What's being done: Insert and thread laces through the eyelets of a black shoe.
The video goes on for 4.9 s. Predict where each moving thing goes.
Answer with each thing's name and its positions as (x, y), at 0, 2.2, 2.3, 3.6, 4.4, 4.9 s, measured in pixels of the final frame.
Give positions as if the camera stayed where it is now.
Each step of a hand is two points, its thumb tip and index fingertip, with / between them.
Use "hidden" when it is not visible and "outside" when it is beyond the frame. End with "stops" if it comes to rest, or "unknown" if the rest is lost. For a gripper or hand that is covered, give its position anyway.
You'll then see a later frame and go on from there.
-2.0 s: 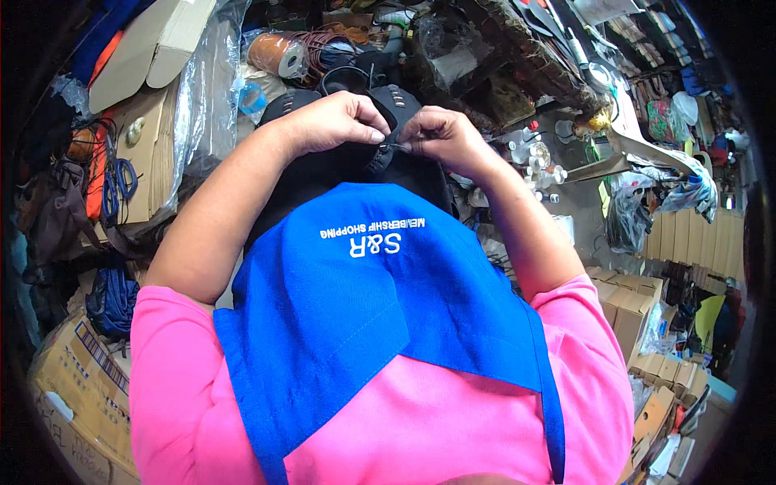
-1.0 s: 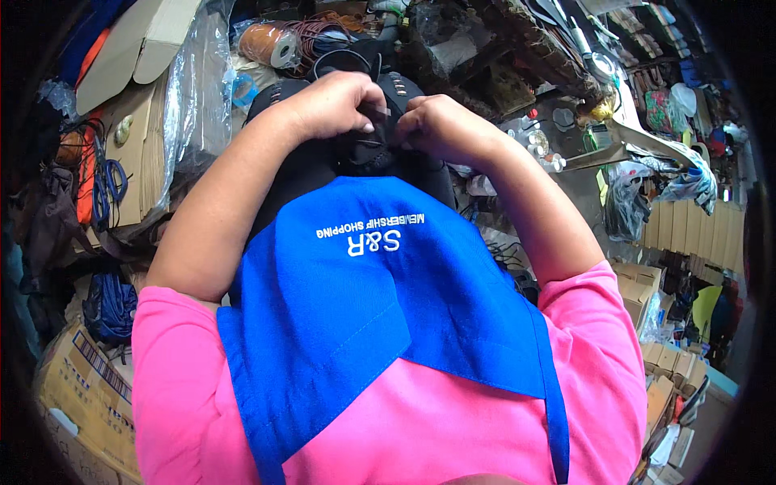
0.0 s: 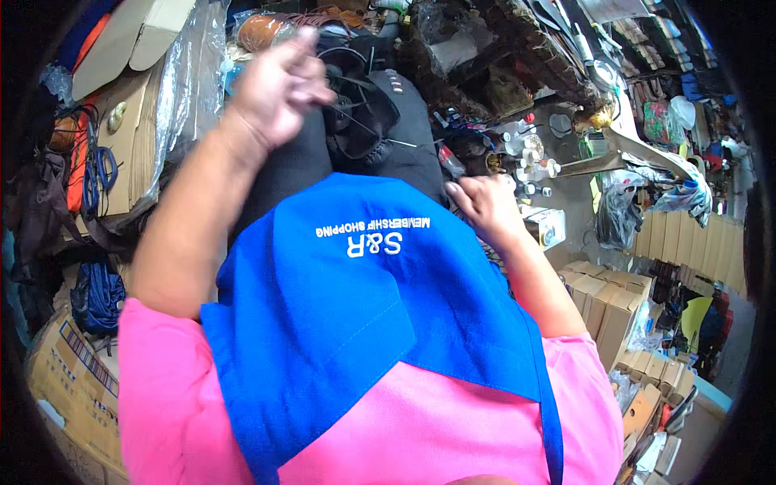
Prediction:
black shoe: (360, 107) (362, 126) (362, 126) (365, 128) (359, 112) (356, 109)
thin black lace with needle tips: (378, 137) (383, 136) (383, 136) (397, 138) (368, 128) (326, 117)
left hand: (297, 33)/(286, 61) (375, 124)/(387, 121) (375, 124)/(387, 121) (375, 135)/(395, 127) (339, 124)/(351, 109) (249, 98)/(264, 84)
right hand: (451, 191)/(466, 200) (429, 145)/(412, 131) (428, 143)/(411, 129) (422, 144)/(407, 136) (412, 158)/(395, 141) (410, 167)/(391, 142)

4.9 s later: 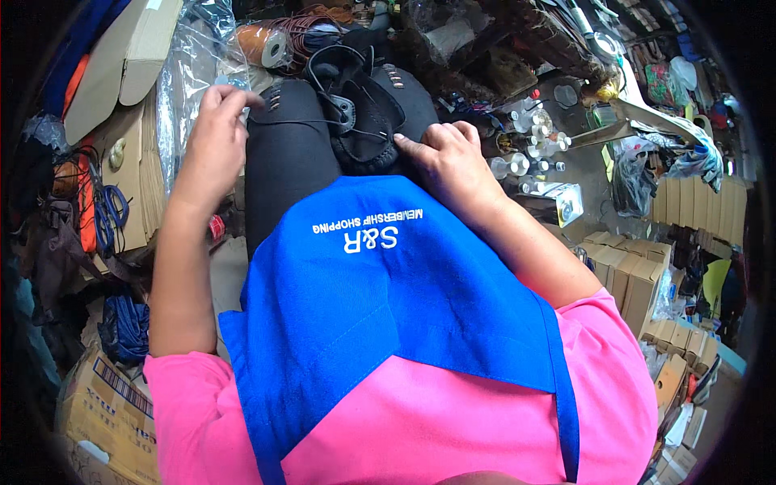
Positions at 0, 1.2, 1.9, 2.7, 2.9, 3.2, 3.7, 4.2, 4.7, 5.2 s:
thin black lace with needle tips: (330, 124) (379, 137) (393, 137) (397, 142) (381, 135) (380, 133) (381, 136) stops
left hand: (247, 117)/(260, 99) (352, 146)/(365, 137) (360, 134)/(380, 131) (360, 135)/(375, 133) (348, 140)/(365, 128) (341, 139)/(356, 131) (342, 140)/(359, 132) (359, 137)/(372, 130) (354, 142)/(373, 134) (359, 144)/(370, 137)
right hand: (422, 164)/(400, 140) (429, 138)/(401, 132) (425, 141)/(400, 134) (425, 146)/(398, 135) (425, 142)/(405, 132) (430, 139)/(406, 132) (421, 134)/(404, 132) (419, 140)/(398, 132) (420, 142)/(401, 132) (417, 146)/(402, 133)

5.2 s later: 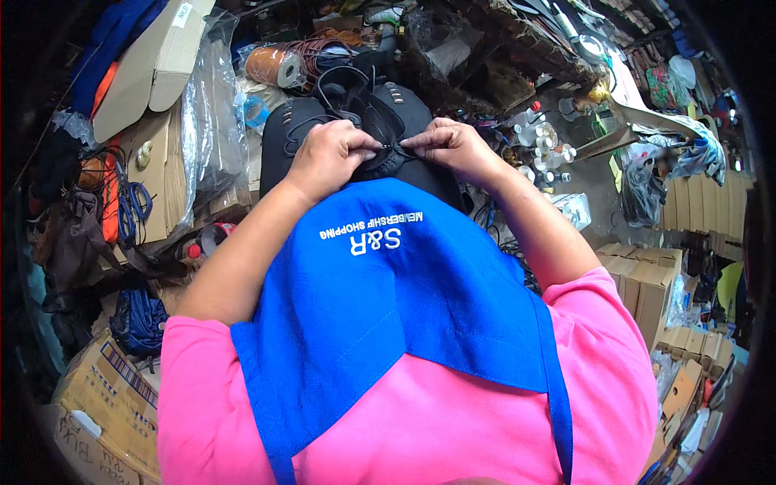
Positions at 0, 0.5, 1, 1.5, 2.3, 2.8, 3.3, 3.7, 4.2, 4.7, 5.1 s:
black shoe: (371, 119) (370, 121) (370, 120) (368, 117) (370, 113) (369, 115) (350, 121) (362, 112) (367, 120) (361, 121) (361, 121)
thin black lace with needle tips: (390, 148) (390, 146) (390, 147) (391, 148) (407, 145) (383, 143) (371, 128) (401, 127) (351, 142) (370, 140) (359, 135)
left hand: (366, 155)/(375, 147) (364, 153)/(371, 145) (362, 156)/(370, 145) (380, 155)/(379, 144) (377, 146)/(375, 140) (368, 147)/(370, 142) (313, 155)/(315, 148) (365, 143)/(367, 137) (285, 156)/(287, 150) (270, 137)/(275, 135) (117, 155)/(121, 146)
right hand: (419, 156)/(405, 144) (417, 157)/(404, 145) (417, 155)/(407, 142) (405, 151)/(401, 142) (440, 151)/(447, 149) (423, 148)/(411, 142) (508, 114)/(502, 113) (454, 69)/(434, 60) (392, 139)/(391, 126) (475, 150)/(464, 147) (531, 165)/(522, 155)

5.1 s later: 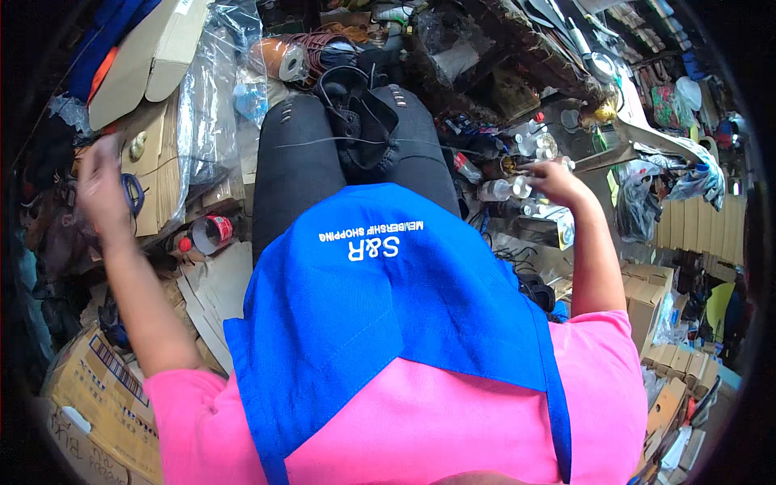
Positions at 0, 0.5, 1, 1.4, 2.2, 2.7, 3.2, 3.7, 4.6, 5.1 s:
black shoe: (363, 124) (366, 139) (366, 140) (369, 126) (367, 139) (355, 124) (355, 124) (358, 121) (365, 115) (365, 125)
thin black lace with needle tips: (358, 139) (399, 138) (393, 149) (390, 153) (382, 149) (378, 145) (363, 145) (352, 147) (331, 133) (324, 163)
left hand: (109, 149)/(113, 139) (380, 142)/(384, 130) (379, 149)/(389, 141) (374, 156)/(393, 146) (378, 143)/(384, 128) (302, 133)/(300, 138) (278, 84)/(277, 117) (339, 88)/(308, 83) (212, 410)/(275, 379) outside
right hand: (529, 177)/(520, 166) (421, 135)/(412, 126) (410, 156)/(405, 145) (415, 160)/(403, 155) (400, 156)/(395, 147) (510, 125)/(489, 127) (470, 170)/(473, 171) (384, 137)/(386, 111) (386, 144)/(407, 152) (390, 151)/(406, 149)

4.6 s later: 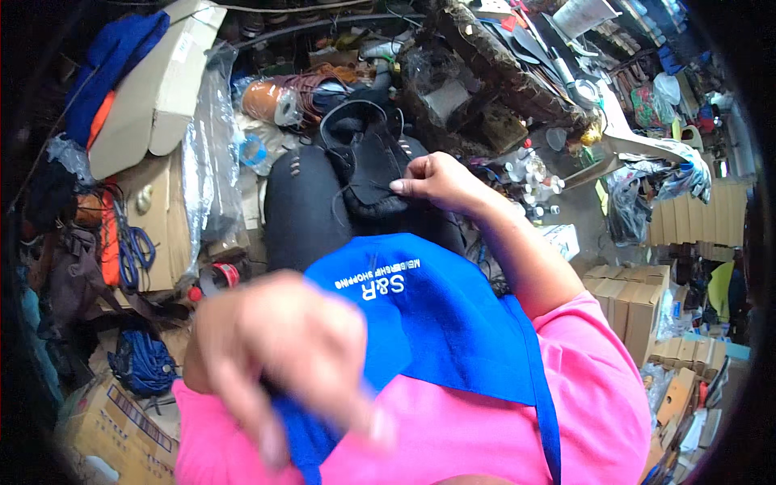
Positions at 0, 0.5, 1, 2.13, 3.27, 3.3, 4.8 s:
black shoe: (371, 164) (373, 175) (377, 177) (380, 193) (374, 188) (374, 188) (374, 174)
thin black lace with needle tips: (349, 192) (347, 223) (357, 228) (409, 191) (409, 193) (409, 192) (395, 198)
left hand: (282, 450)/(339, 417) outside outside (381, 188)/(402, 178) (388, 191)/(401, 180) (388, 191)/(401, 180) (359, 203)/(372, 191)
right hand: (392, 191)/(411, 196) (396, 198)/(410, 194) (402, 197)/(423, 188) (438, 197)/(428, 188) (427, 190)/(419, 189) (427, 191)/(419, 189) (431, 202)/(410, 193)

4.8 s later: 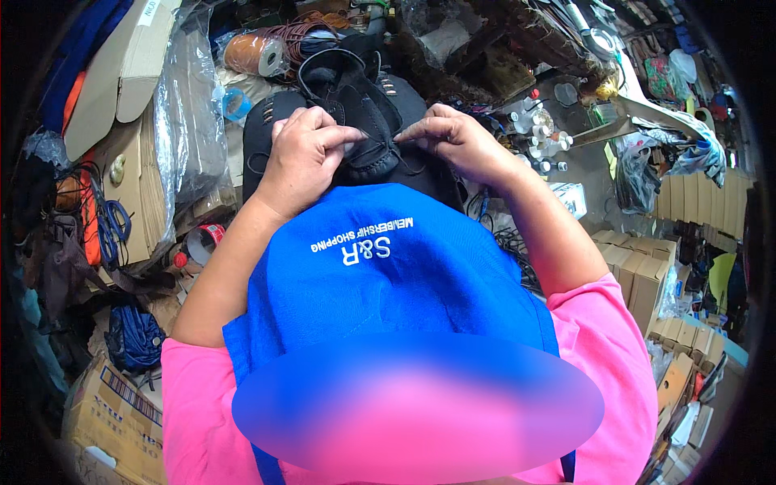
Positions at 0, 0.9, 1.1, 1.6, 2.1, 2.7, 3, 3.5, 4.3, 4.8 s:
left hand: (343, 149)/(356, 136) (336, 169)/(341, 158) (333, 157)/(342, 148) (340, 149)/(354, 141) (349, 147)/(361, 143) (351, 150)/(364, 144) (355, 142)/(366, 137) (352, 145)/(357, 140) (356, 154)/(359, 144) (363, 153)/(361, 140)
right hand: (425, 147)/(400, 138) (424, 163)/(399, 148) (428, 158)/(401, 145) (425, 141)/(400, 139) (419, 145)/(397, 141) (416, 149)/(397, 139) (415, 150)/(395, 140) (409, 150)/(395, 135) (403, 151)/(393, 136) (399, 151)/(390, 136)

